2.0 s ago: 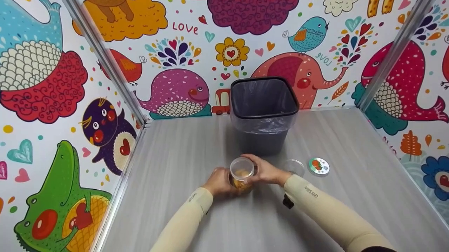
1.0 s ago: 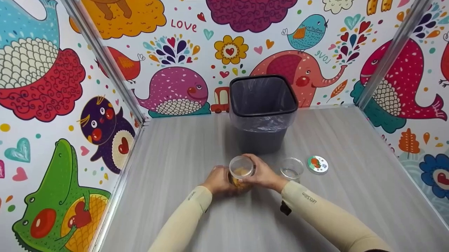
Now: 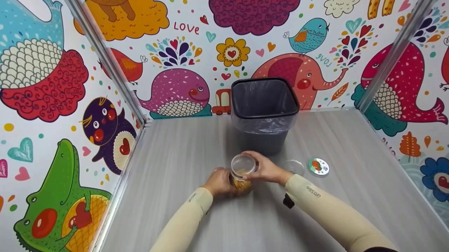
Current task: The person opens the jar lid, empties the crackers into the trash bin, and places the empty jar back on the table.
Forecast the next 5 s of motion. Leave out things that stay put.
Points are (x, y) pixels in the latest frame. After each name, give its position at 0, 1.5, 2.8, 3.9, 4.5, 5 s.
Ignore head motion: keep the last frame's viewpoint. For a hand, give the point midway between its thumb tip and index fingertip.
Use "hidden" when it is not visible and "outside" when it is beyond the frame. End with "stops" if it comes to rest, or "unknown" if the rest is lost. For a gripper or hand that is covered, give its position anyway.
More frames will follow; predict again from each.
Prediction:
plain translucent jar lid: (243, 164) (266, 195) (265, 199) stops
right hand: (243, 169) (265, 196) (265, 202) (265, 203) (284, 138) (288, 111)

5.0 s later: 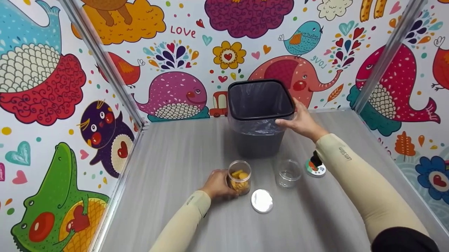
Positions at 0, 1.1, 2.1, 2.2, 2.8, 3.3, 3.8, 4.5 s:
clear plastic cracker jar: (239, 178) (239, 178) (221, 155) (217, 147) (217, 105) (232, 95) (237, 95) (241, 96)
bunch of yellow crackers: (239, 181) (239, 181) (221, 157) (217, 150) (216, 108) (224, 97) (230, 94) (242, 102)
left hand: (236, 190) (239, 188) (220, 165) (217, 157) (215, 115) (221, 100) (225, 94) (230, 86)

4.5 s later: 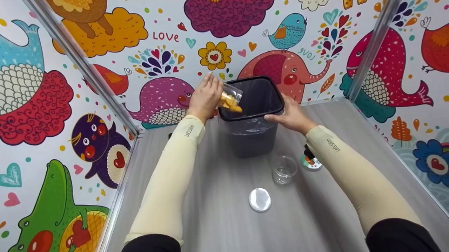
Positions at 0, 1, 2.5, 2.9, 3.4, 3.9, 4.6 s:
clear plastic cracker jar: (227, 97) (232, 100) (198, 123) (200, 145) (218, 166) (227, 174) (226, 176)
left hand: (216, 88) (230, 87) (202, 130) (204, 154) (220, 176) (228, 183) (227, 187)

